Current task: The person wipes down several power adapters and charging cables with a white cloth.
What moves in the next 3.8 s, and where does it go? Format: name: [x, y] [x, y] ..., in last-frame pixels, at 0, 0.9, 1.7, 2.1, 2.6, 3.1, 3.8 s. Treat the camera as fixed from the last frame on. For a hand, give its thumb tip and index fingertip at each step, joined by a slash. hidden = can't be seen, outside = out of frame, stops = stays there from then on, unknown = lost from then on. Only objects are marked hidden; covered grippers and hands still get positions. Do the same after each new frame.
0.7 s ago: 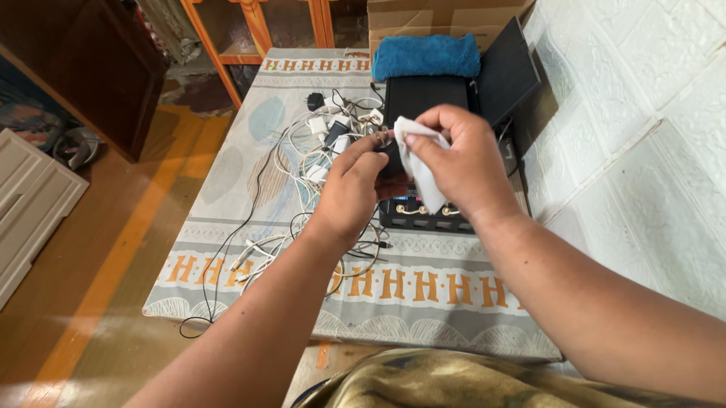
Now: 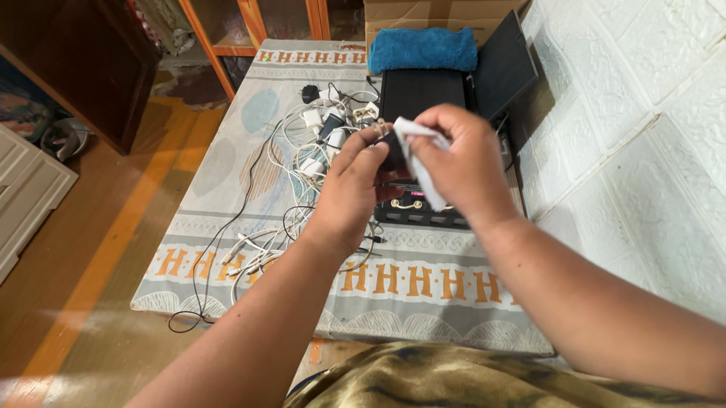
black power adapter with thin black cable: [392, 154] [399, 159] [388, 159] [361, 151] [334, 148] [318, 130] [347, 161]
white cloth: [420, 162] [421, 159] [435, 145] [427, 190] [431, 160] [435, 196] [455, 188]
left hand: [376, 146]/[392, 129] [397, 144]/[402, 131] [364, 151]/[391, 133] [356, 117]/[361, 125] [366, 145]/[346, 136] [338, 120]/[331, 125] [350, 147]/[354, 169]
right hand: [410, 133]/[411, 126] [415, 136]/[414, 131] [421, 121]/[421, 117] [403, 153]/[385, 157] [419, 118]/[409, 114] [404, 177]/[401, 174] [438, 165]/[438, 160]

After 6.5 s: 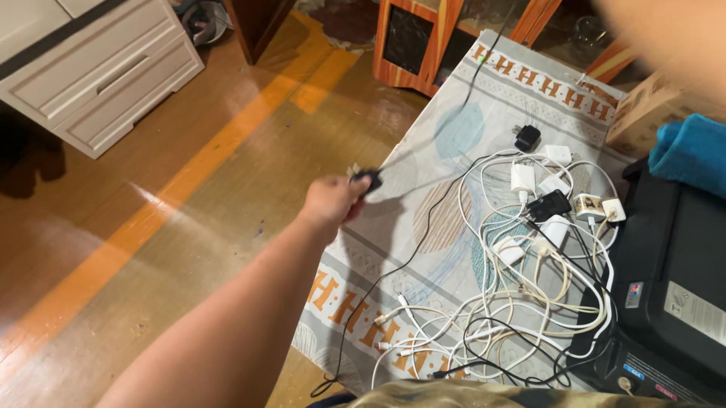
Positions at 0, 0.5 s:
black power adapter with thin black cable: [366, 181] [358, 250]
left hand: [368, 181]/[359, 193] [356, 248]/[345, 246]
right hand: [528, 51]/[541, 2] [452, 185]/[430, 153]

